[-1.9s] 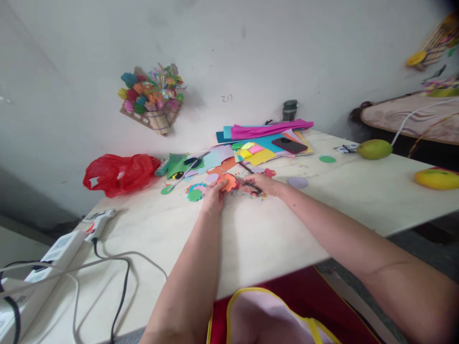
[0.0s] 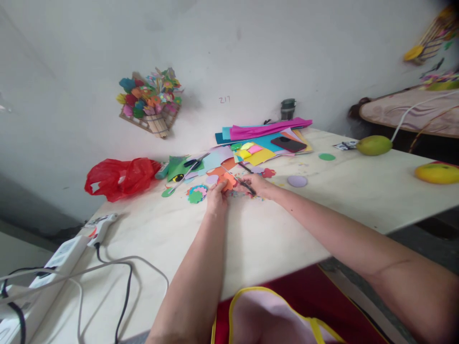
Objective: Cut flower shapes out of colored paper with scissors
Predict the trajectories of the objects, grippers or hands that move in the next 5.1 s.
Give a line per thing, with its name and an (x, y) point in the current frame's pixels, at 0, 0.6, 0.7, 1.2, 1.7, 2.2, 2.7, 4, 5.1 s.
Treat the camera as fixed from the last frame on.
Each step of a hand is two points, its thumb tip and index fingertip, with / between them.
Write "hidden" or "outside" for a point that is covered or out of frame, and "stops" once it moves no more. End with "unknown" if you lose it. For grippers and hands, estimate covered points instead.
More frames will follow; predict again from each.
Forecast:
orange paper flower: (227, 182) (239, 190) (239, 190) (234, 184) (225, 180) stops
black-handled scissors: (242, 183) (245, 173) (244, 173) (243, 173) (246, 179) (246, 183) stops
left hand: (228, 179)/(224, 179) (242, 191)/(240, 190) (242, 191)/(240, 190) (238, 185)/(236, 186) (228, 180)/(225, 181) stops
right hand: (230, 185)/(240, 186) (242, 185)/(241, 177) (243, 186)/(241, 178) (241, 185)/(240, 176) (236, 184)/(243, 186) (236, 189)/(245, 191) (235, 189)/(244, 190) (236, 193)/(244, 191) (235, 196)/(239, 191)

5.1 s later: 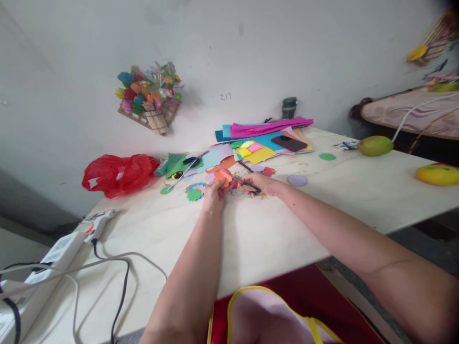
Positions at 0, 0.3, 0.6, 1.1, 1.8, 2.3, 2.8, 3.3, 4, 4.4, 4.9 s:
orange paper flower: (223, 179) (224, 179) (226, 181) (228, 181) (227, 181) (228, 182) (225, 181) (228, 183) (233, 182) (228, 178) (222, 176)
black-handled scissors: (245, 183) (244, 182) (244, 182) (242, 181) (242, 182) (242, 182) (243, 181) (246, 173) (242, 171) (244, 171) (246, 178)
left hand: (226, 178)/(222, 178) (225, 179)/(224, 177) (228, 179)/(225, 177) (230, 179)/(227, 179) (229, 180)/(225, 179) (229, 179)/(225, 180) (227, 179)/(222, 178) (230, 182)/(228, 181) (236, 184)/(232, 183) (230, 180)/(227, 180) (224, 178)/(219, 179)
right hand: (234, 194)/(239, 189) (235, 192)/(239, 189) (237, 190)/(240, 188) (236, 191)/(239, 188) (235, 188)/(238, 188) (235, 182)/(238, 187) (237, 189)/(240, 187) (236, 183)/(243, 178) (238, 184)/(240, 175) (235, 183)/(240, 177) (237, 183)/(245, 186)

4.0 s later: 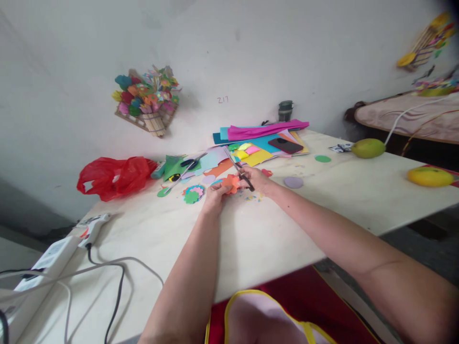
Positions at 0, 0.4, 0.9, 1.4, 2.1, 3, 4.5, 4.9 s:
orange paper flower: (231, 184) (226, 180) (220, 178) stops
black-handled scissors: (240, 173) (241, 173) (244, 180) (243, 183) stops
left hand: (234, 187)/(230, 185) (228, 183)/(225, 182) (221, 181)/(216, 181) (221, 181)/(218, 180) stops
right hand: (235, 186)/(238, 177) (233, 185)/(237, 179) (234, 185)/(243, 188) (233, 191)/(243, 191) stops

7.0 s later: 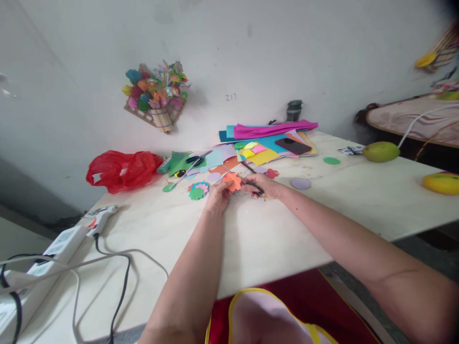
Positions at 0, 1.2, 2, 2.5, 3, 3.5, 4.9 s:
orange paper flower: (232, 182) (230, 182) (229, 182) (227, 181) stops
left hand: (234, 181)/(230, 179) (231, 181)/(226, 180) (231, 181)/(226, 181) (228, 180)/(226, 178) stops

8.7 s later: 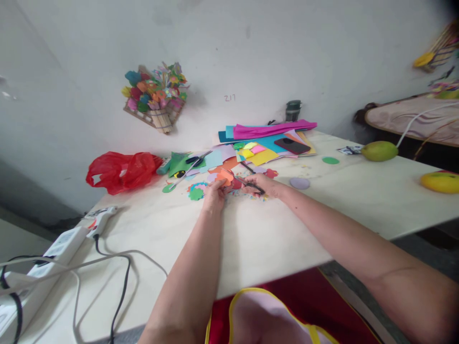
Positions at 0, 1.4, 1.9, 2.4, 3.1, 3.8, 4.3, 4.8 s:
orange paper flower: (225, 178) (231, 182) (230, 181) (227, 181) (226, 182) (231, 188) stops
left hand: (226, 180)/(224, 177) (232, 180)/(229, 179) (231, 181)/(227, 180) (228, 181)/(225, 179) (228, 180)/(224, 179) (232, 189)/(231, 186) stops
right hand: (238, 185)/(244, 189) (238, 182)/(240, 187) (238, 184)/(241, 188) (242, 186)/(243, 188) (241, 185)/(245, 188) (246, 191)/(252, 191) (248, 193)/(252, 192) (249, 194)/(252, 192)

